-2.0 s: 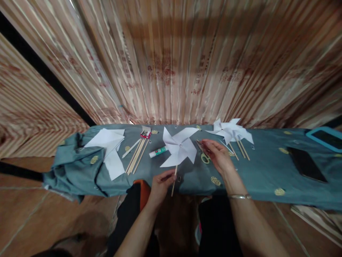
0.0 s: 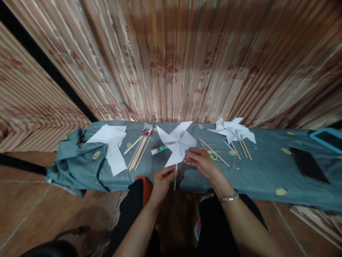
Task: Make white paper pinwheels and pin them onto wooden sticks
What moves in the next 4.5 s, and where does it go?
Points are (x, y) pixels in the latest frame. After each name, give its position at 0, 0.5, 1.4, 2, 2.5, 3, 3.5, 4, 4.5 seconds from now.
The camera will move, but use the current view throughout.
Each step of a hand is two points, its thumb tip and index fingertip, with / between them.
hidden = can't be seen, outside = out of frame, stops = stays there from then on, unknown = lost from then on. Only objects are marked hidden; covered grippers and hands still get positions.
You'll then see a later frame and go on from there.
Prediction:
white paper pinwheel on a wooden stick: (178, 143) (179, 142) (182, 143) (179, 142) (178, 142) (176, 142) (175, 143) (194, 119) (222, 124)
left hand: (179, 172)/(178, 166) (178, 172)/(177, 166) (182, 174)/(179, 168) (181, 173)/(178, 167) (180, 173)/(179, 166) (179, 172)/(177, 165) (180, 172)/(177, 166) (182, 176)/(179, 167) (184, 179)/(182, 171)
right hand: (186, 152)/(185, 154) (203, 145)/(202, 150) (198, 149)/(197, 148) (188, 153)/(189, 152) (185, 155)/(184, 157) (180, 163)/(181, 166) (173, 166)/(175, 165) (201, 139)/(202, 140) (227, 133)/(230, 132)

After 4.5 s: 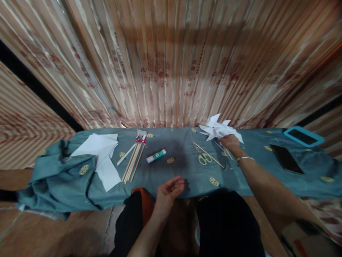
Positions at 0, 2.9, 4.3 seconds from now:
square white paper sheet: (94, 144) (99, 142) (177, 168)
right hand: (218, 135)/(221, 134) (106, 134)/(110, 135) (194, 164)/(190, 157)

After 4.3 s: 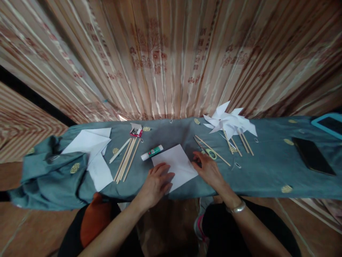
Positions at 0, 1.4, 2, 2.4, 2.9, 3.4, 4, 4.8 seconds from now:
left hand: (169, 184)/(175, 175) (154, 172)/(162, 168) (162, 171)/(166, 161) (177, 193)/(181, 173) (177, 197)/(178, 173) (177, 198)/(178, 175) (179, 197)/(178, 174) (176, 186)/(177, 172)
right hand: (194, 162)/(191, 154) (198, 164)/(191, 155) (191, 166)/(189, 167) (187, 159)/(186, 161) (187, 159)/(186, 160) (186, 159)/(186, 159) (202, 167)/(203, 154) (195, 168)/(194, 164)

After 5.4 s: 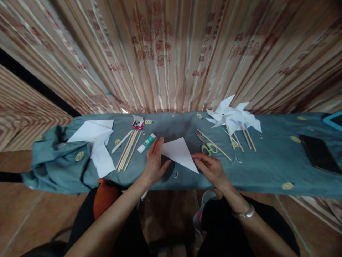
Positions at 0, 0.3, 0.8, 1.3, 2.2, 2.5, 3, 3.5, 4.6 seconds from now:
square white paper sheet: (179, 153) (177, 154) (184, 150) (172, 160) (170, 161) stops
left hand: (169, 160)/(164, 139) (166, 159)/(168, 137) (171, 157)/(169, 143) (162, 172)/(167, 172) (157, 171)/(159, 168) (165, 184)/(174, 171) (167, 189)/(172, 169) stops
right hand: (195, 161)/(191, 158) (193, 166)/(185, 163) (202, 164)/(195, 158) (192, 175)/(181, 168) (181, 160)/(181, 160) (178, 159)/(179, 159) (177, 158)/(179, 159) (177, 157)/(179, 158) (171, 167)/(174, 153)

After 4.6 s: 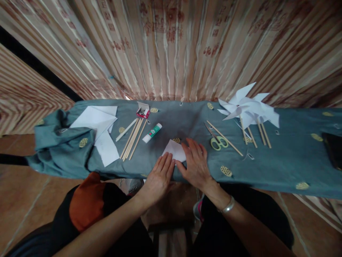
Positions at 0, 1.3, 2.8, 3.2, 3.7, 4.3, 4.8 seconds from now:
square white paper sheet: (175, 151) (176, 154) (194, 144) (193, 145) (192, 141) (180, 134) (165, 119)
scissors with light green handles: (216, 140) (216, 140) (216, 140) (216, 140) (216, 140) (214, 140) (206, 145)
left hand: (172, 180)/(175, 161) (151, 189)/(158, 170) (171, 149)/(185, 163) (174, 148)/(185, 165) (181, 157)/(182, 161) (169, 136)/(165, 135) (151, 122)/(150, 121)
right hand: (178, 159)/(181, 144) (211, 152)/(204, 143) (225, 144)/(224, 138) (225, 147)/(226, 141) (226, 140)/(222, 136) (216, 144)/(217, 142) (209, 146)/(200, 142)

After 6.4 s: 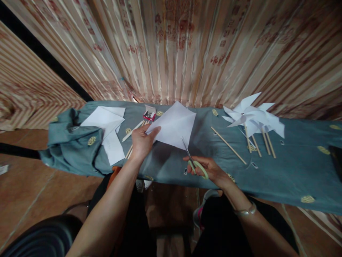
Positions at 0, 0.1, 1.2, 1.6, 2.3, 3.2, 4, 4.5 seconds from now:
square white paper sheet: (175, 126) (175, 126) (173, 124) (173, 125) (177, 127) (180, 130) (182, 132) (182, 132)
left hand: (160, 128)/(160, 127) (160, 128)/(160, 128) (160, 127)/(159, 127) (160, 127)/(159, 127) (163, 129)/(161, 133) (166, 132)/(165, 134) (169, 135)/(166, 137) (169, 135)/(167, 137)

